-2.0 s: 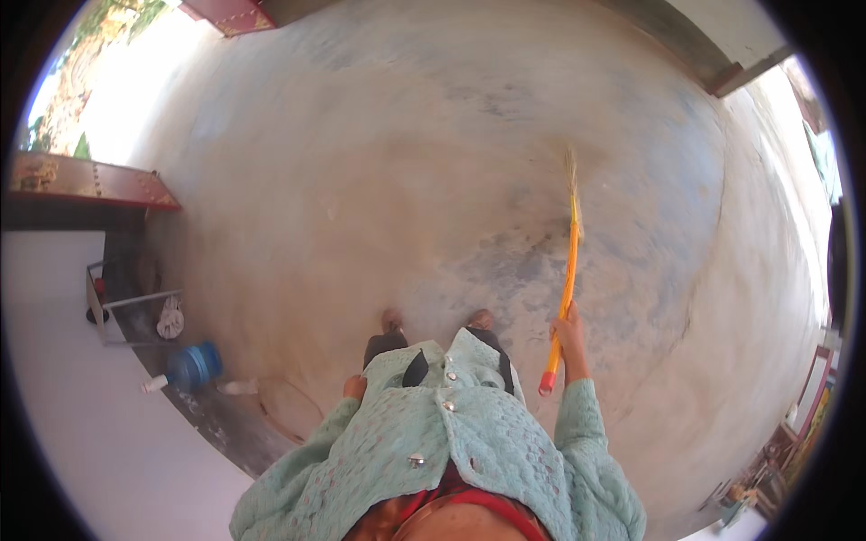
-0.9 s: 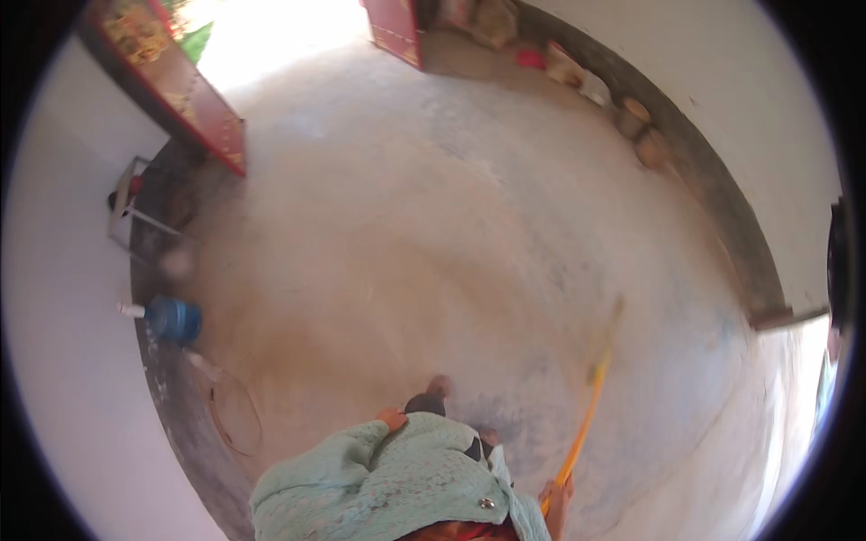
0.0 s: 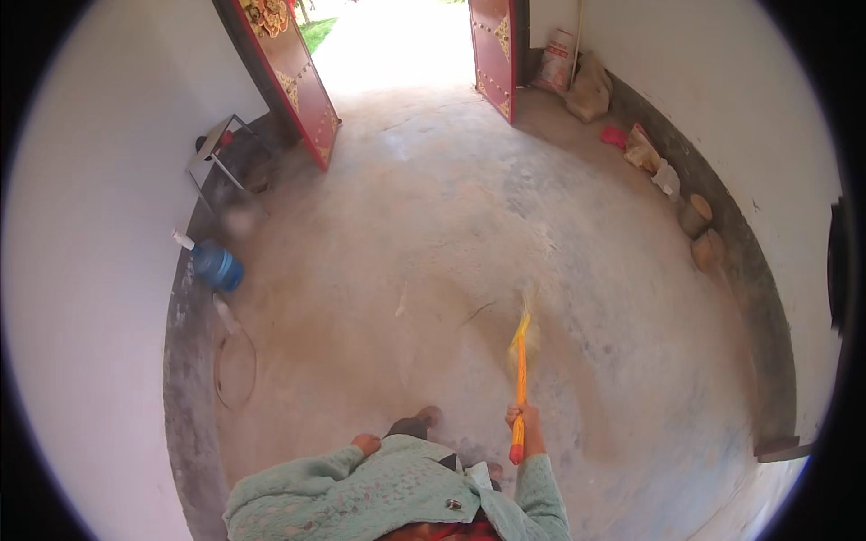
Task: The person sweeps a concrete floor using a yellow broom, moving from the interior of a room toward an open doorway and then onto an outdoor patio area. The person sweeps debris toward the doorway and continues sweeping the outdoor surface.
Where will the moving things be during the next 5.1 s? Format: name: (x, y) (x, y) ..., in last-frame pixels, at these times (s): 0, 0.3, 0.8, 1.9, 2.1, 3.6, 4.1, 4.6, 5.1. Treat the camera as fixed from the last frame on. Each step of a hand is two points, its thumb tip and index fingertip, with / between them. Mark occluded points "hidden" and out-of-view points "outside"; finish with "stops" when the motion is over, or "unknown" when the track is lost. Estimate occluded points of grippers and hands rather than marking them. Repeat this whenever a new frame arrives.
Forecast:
yellow broom with orange handle: (522, 365) (548, 364) (599, 487) (594, 390) (613, 442) (606, 499) (589, 427) (628, 418) (657, 475)
left hand: (379, 444)/(380, 443) (386, 442)/(387, 440) (384, 443)/(385, 441) (383, 442)/(384, 440) (380, 440)/(380, 437) (382, 431)/(380, 432) (386, 412)/(387, 413) (465, 416)/(464, 415) (559, 401)/(558, 398)
right hand: (516, 410)/(520, 407) (531, 443)/(545, 421) (556, 510)/(570, 500) (555, 470)/(577, 454) (565, 498)/(582, 486) (570, 518)/(576, 516) (560, 464)/(566, 456) (598, 476)/(616, 464) (650, 488)/(647, 491)

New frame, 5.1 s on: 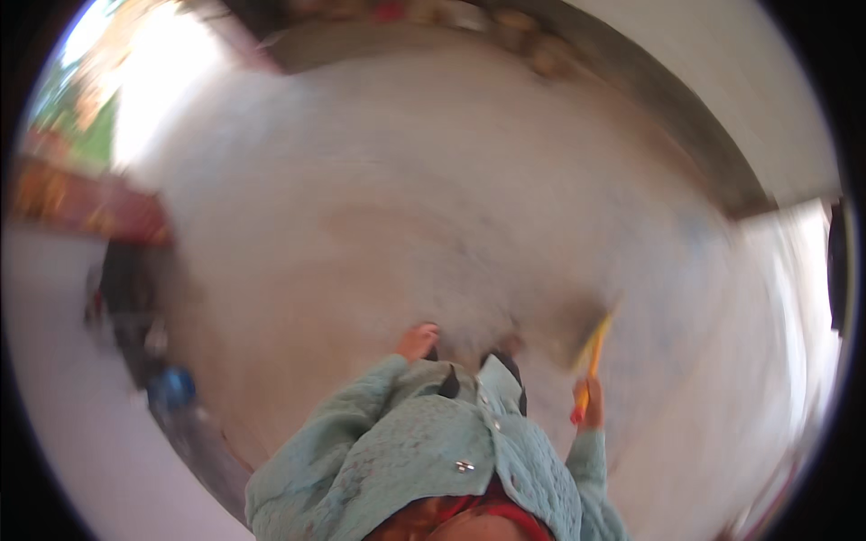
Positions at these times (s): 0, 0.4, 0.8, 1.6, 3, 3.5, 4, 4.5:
yellow broom with orange handle: (594, 358) (551, 314) (533, 316) (417, 269) (456, 249) (524, 244) (613, 286) (487, 218)
left hand: (436, 335)/(437, 329) (521, 328)/(522, 341) (523, 329)/(527, 336) (404, 319)/(406, 314) (438, 292)/(440, 294) (483, 312)/(486, 306) (580, 301)/(578, 300) (463, 266)/(463, 266)
right hand: (592, 377)/(590, 381) (529, 328)/(531, 322) (516, 329)/(512, 329) (572, 332)/(570, 336) (575, 386)/(574, 379) (579, 393)/(577, 386) (582, 412)/(580, 406) (606, 332)/(603, 325)

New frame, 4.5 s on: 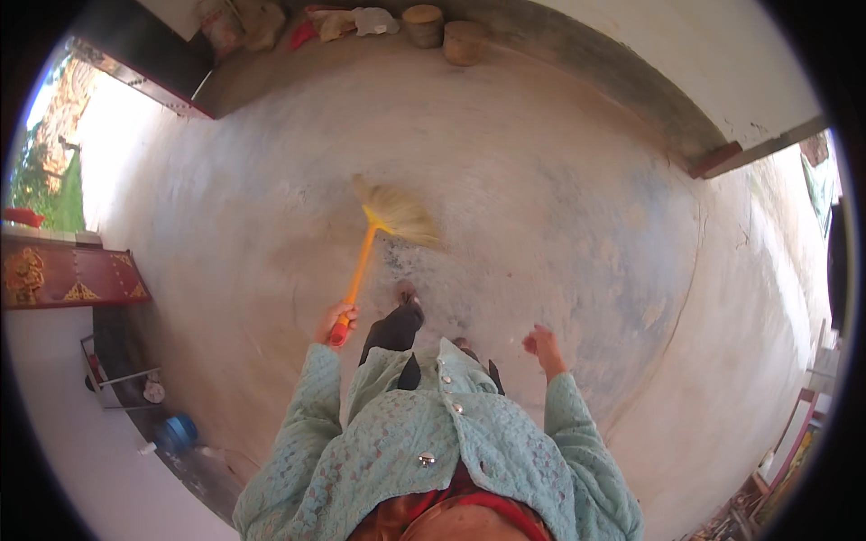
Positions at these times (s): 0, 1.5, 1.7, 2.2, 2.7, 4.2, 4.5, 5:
yellow broom with orange handle: (365, 253) (352, 138) (381, 97) (409, 96) (332, 92) (342, 70) (364, 40) (392, 50)
left hand: (349, 305)/(352, 304) (385, 179)/(380, 173) (393, 140)/(391, 138) (409, 119)/(413, 121) (372, 100)/(371, 103) (377, 156)/(371, 165) (388, 180)/(382, 187) (407, 209)/(402, 216)
right hand: (534, 333)/(533, 324) (489, 101)/(485, 97) (489, 99)/(486, 97) (497, 94)/(492, 93) (390, 99)/(394, 110) (362, 67)/(360, 69) (386, 41)/(379, 42) (394, 62)/(395, 62)

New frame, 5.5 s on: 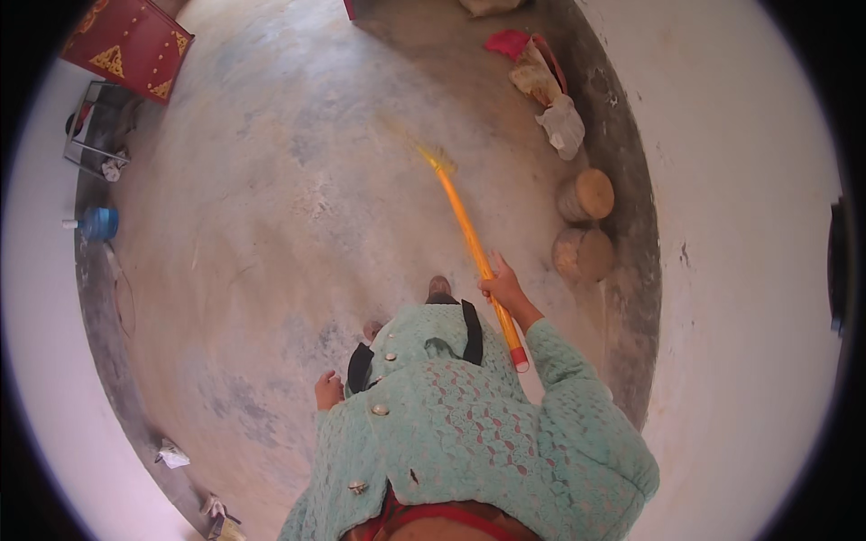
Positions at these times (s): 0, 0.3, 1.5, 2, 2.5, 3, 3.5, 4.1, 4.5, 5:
yellow broom with orange handle: (464, 223) (526, 210) (466, 154) (528, 124) (464, 127) (470, 154) (451, 134) (509, 134) (432, 93) (411, 39)
left hand: (338, 377)/(336, 371) (340, 383)/(336, 377) (348, 327)/(349, 322) (358, 355)/(356, 352) (351, 297)/(351, 294) (356, 321)/(356, 317) (340, 307)/(341, 304) (344, 283)/(343, 280) (351, 286)/(350, 284) (354, 241)/(354, 241)
right hand: (484, 285)/(494, 253) (520, 247)/(522, 234) (486, 204)/(490, 182) (515, 140)/(519, 136) (500, 169)/(509, 153) (464, 176)/(469, 178) (476, 175)/(476, 161) (508, 155)/(512, 153) (460, 119)/(453, 112) (442, 50)/(434, 47)

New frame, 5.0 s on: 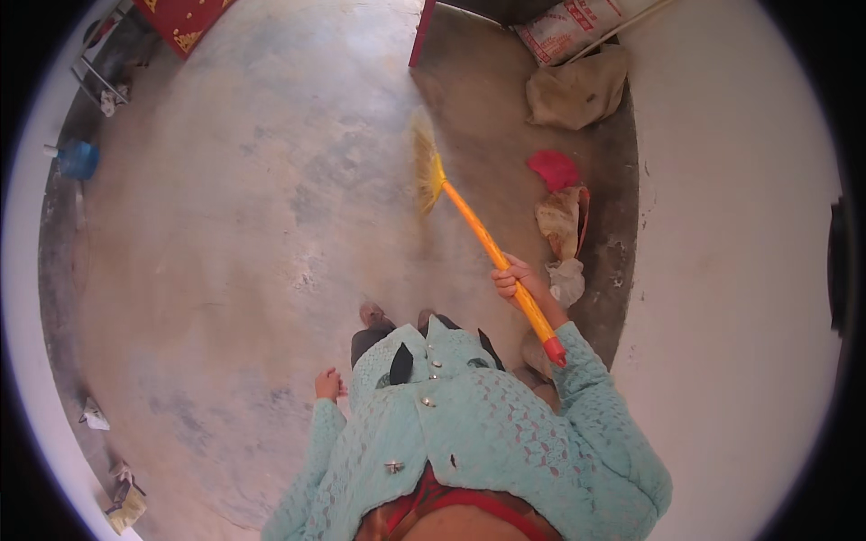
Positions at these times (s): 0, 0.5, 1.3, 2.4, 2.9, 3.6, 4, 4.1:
yellow broom with orange handle: (478, 230) (552, 181) (382, 197) (373, 163) (311, 191) (321, 198) (269, 197) (262, 230)
left hand: (336, 375)/(335, 368) (335, 370)/(332, 366) (385, 382)/(381, 378) (387, 382)/(385, 379) (406, 371)/(403, 369) (413, 389)/(409, 387) (328, 351)/(322, 346) (309, 335)/(307, 328)
right hand: (503, 271)/(497, 255) (568, 199)/(568, 202) (403, 194)/(402, 196) (379, 165)/(382, 162) (381, 185)/(355, 182) (349, 183)/(350, 183) (290, 209)/(288, 203) (282, 247)/(277, 238)

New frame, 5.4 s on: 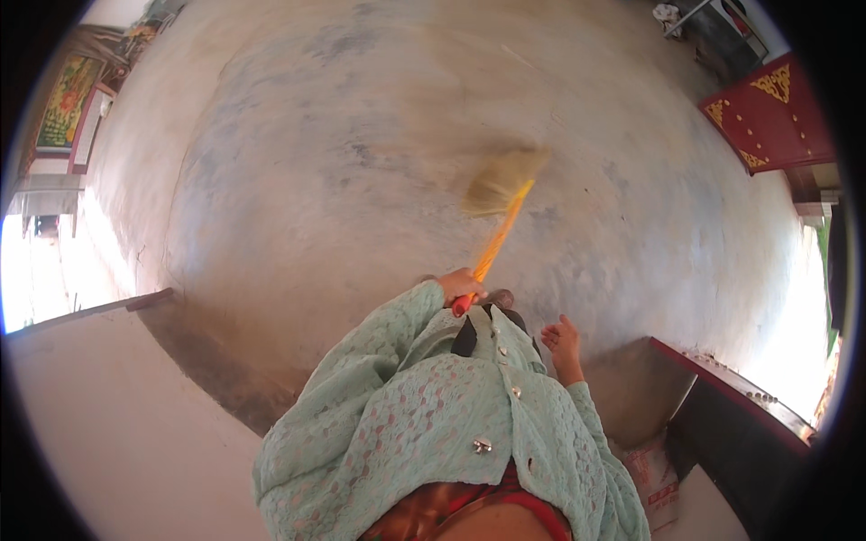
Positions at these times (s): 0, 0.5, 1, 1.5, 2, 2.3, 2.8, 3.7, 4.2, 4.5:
yellow broom with orange handle: (499, 235) (507, 203) (384, 199) (543, 230) (547, 216) (423, 185) (394, 181) (491, 138) (444, 182) (514, 167)
left hand: (484, 295)/(480, 290) (460, 297)/(458, 285) (394, 257)/(392, 256) (508, 291)/(506, 284) (479, 303)/(479, 286) (404, 279)/(400, 263) (400, 248)/(391, 244) (409, 243)/(418, 224) (404, 263)/(399, 252) (467, 237)/(464, 224)
right hand: (559, 325)/(562, 316) (551, 324)/(550, 315) (548, 341)/(546, 332) (552, 350)/(550, 341) (568, 328)/(565, 319) (562, 275)/(558, 266) (578, 277)/(578, 273) (575, 263)/(573, 261) (575, 274)/(572, 272) (570, 286)/(564, 283)

